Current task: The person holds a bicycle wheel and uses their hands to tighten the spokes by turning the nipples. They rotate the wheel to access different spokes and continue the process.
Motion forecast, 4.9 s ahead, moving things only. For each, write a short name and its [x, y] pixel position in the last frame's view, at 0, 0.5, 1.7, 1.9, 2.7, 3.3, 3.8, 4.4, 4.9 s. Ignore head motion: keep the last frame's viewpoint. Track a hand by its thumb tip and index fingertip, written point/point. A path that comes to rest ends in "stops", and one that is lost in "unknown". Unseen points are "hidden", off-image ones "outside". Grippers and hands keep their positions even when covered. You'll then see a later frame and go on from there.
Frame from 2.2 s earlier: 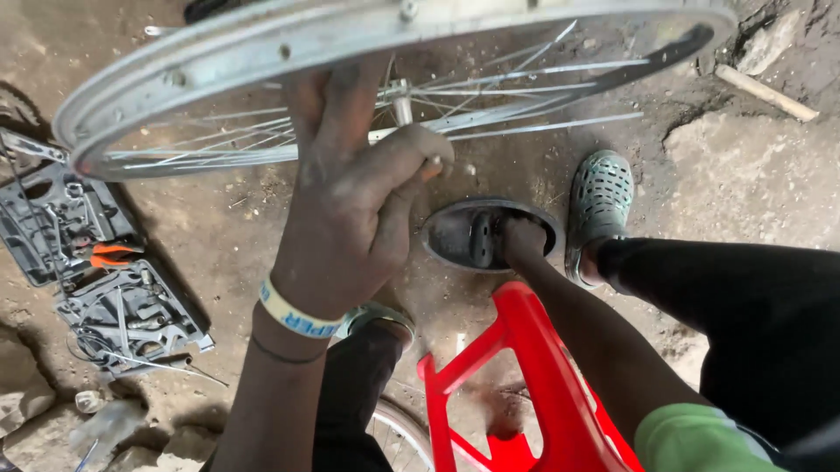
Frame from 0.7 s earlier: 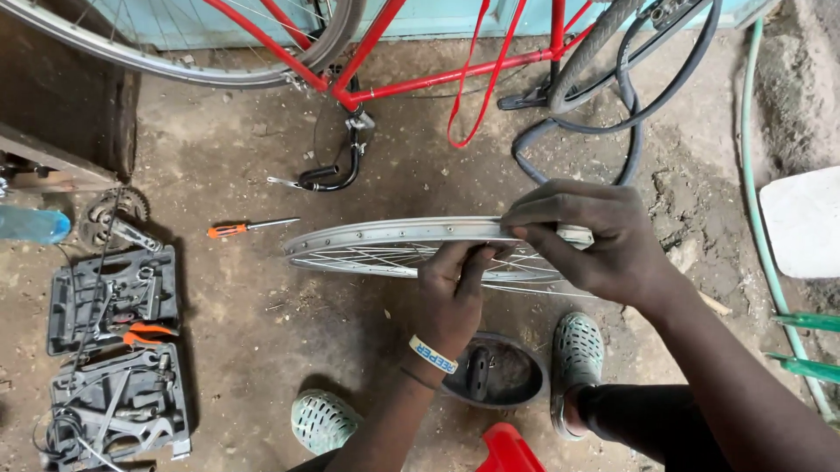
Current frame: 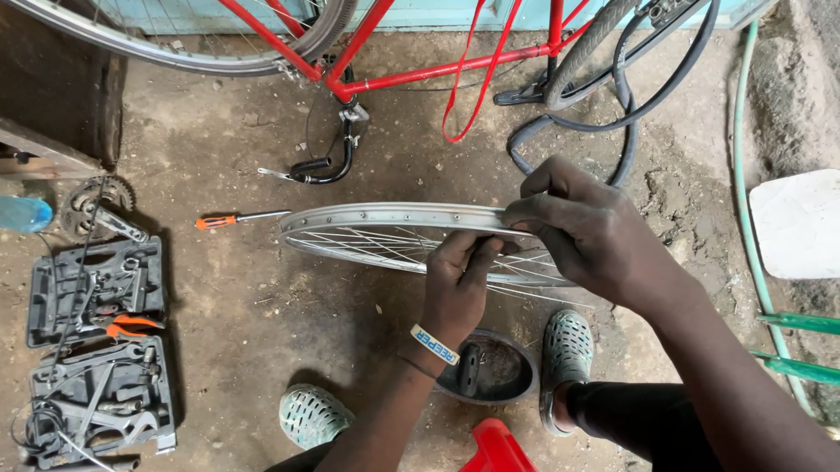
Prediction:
silver spoked bicycle wheel without tire: [440, 244] [445, 241] [449, 236] [447, 236] [448, 233] [453, 232] [457, 232] stops
left hand: [499, 240]/[513, 237] [510, 235]/[526, 236] [517, 216]/[521, 207] [509, 213]/[522, 207] [508, 218]/[514, 210] [507, 219]/[513, 205] [505, 211]/[516, 195] [514, 222]/[518, 207] [529, 232]/[525, 212]
right hand: [522, 221]/[504, 215] [537, 209]/[520, 211] [528, 200]/[512, 201] [527, 204]/[508, 202] [517, 216]/[515, 198] [522, 218]/[531, 201] [517, 233]/[529, 199] [524, 224]/[537, 193] [526, 222]/[538, 195]

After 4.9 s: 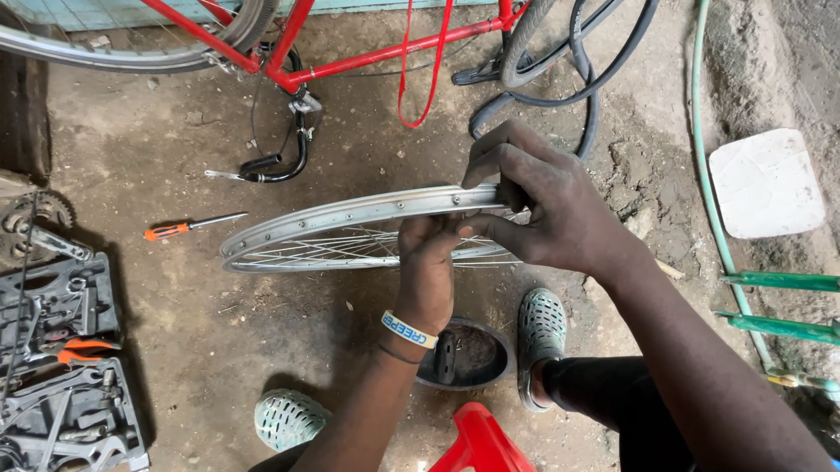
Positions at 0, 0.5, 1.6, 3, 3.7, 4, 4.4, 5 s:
left hand: [472, 223]/[466, 202] [456, 220]/[453, 226] [455, 212]/[461, 208] [456, 213]/[461, 202] unknown
right hand: [459, 217]/[468, 187] [458, 227]/[468, 189] [457, 234]/[466, 192] [463, 236]/[469, 189] [454, 368]/[456, 362] [466, 348]/[472, 351] [463, 343]/[464, 343] [434, 382]/[440, 387]

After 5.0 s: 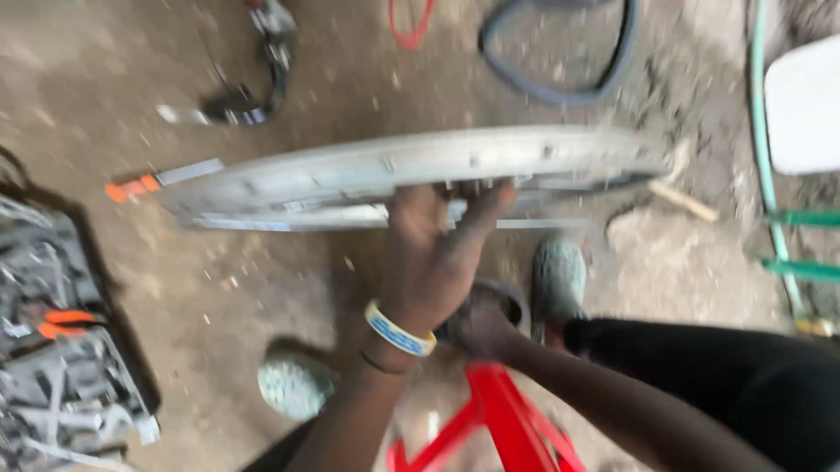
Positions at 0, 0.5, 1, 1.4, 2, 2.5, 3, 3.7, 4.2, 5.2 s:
silver spoked bicycle wheel without tire: [420, 184] [415, 174] [416, 153] [403, 136] [392, 162] [376, 160] [361, 157] [396, 154] [406, 163] [418, 190]
left hand: [506, 186]/[488, 184] [429, 165]/[378, 116] [438, 186]/[374, 175] [462, 140]/[434, 116] [468, 147]/[499, 130] [435, 135]/[463, 174] [441, 141]/[474, 142] [465, 140]/[498, 144] [477, 155]/[495, 172] [469, 213]/[497, 214]
right hand: [455, 324]/[462, 330] [706, 43]/[688, 37] outside outside outside [553, 15]/[547, 2] [499, 27]/[502, 9] [541, 27]/[532, 11] [548, 35]/[544, 33] [555, 108]/[555, 92]

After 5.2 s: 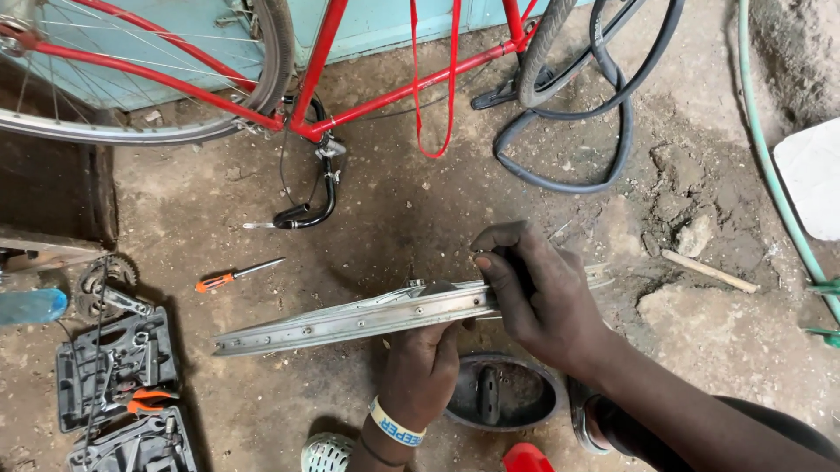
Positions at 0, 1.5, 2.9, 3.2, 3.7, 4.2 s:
silver spoked bicycle wheel without tire: [409, 312] [387, 303] [391, 302] [389, 302] [397, 296] [399, 298]
left hand: [453, 324]/[475, 323] [477, 289]/[501, 282] [483, 284]/[500, 296] [480, 284]/[497, 308] [483, 283]/[502, 292] [492, 291]/[506, 284]
right hand: [485, 260]/[484, 250] [507, 263]/[468, 283] [507, 271]/[480, 269] [504, 278]/[479, 274] [510, 273]/[485, 273] [515, 276]/[480, 283]

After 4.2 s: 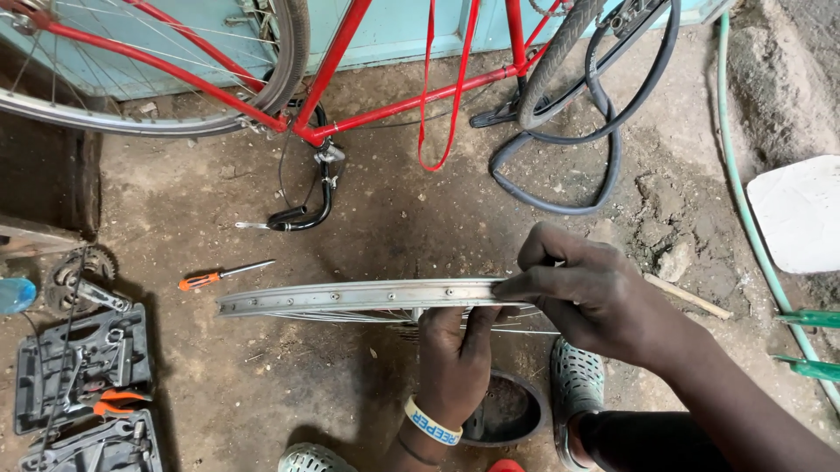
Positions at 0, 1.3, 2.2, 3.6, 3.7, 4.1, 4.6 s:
silver spoked bicycle wheel without tire: [407, 302] [402, 334] [415, 363] [431, 370] stops
left hand: [497, 300]/[510, 294] [507, 314]/[519, 299] [545, 339]/[544, 315] [584, 346]/[585, 342] [582, 351]/[586, 348] stops
right hand: [525, 285]/[491, 290] [523, 313]/[517, 310] [548, 338]/[560, 337] [579, 341]/[599, 351] [582, 344]/[595, 358] [584, 349]/[596, 353] [595, 353]/[595, 351]

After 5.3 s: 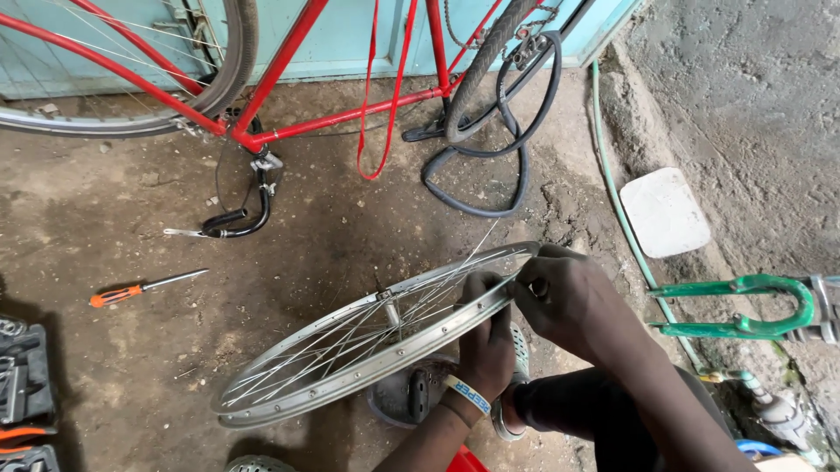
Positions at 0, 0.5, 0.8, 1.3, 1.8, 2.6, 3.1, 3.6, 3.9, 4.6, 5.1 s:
silver spoked bicycle wheel without tire: [390, 328] [386, 329] [385, 330] [385, 328] [384, 329] [380, 329] [378, 329] [375, 327] [378, 324] [376, 285] [389, 247]
left hand: [507, 290]/[505, 292] [508, 294]/[504, 295] [505, 294]/[503, 297] [506, 291]/[507, 294] [503, 293]/[503, 294] [486, 284]/[490, 289] [488, 288]/[489, 287] [478, 295]/[483, 290] [470, 284]/[478, 288] [436, 247]/[442, 253] [434, 223]/[434, 226]
right hand: [507, 286]/[522, 295] [511, 294]/[510, 293] [509, 291]/[525, 299] [503, 289]/[517, 299] [506, 290]/[517, 299] [492, 293]/[502, 288] [489, 290]/[498, 287] [475, 294]/[486, 293] [476, 287]/[483, 283] [454, 244]/[450, 227] [456, 227]/[453, 207]

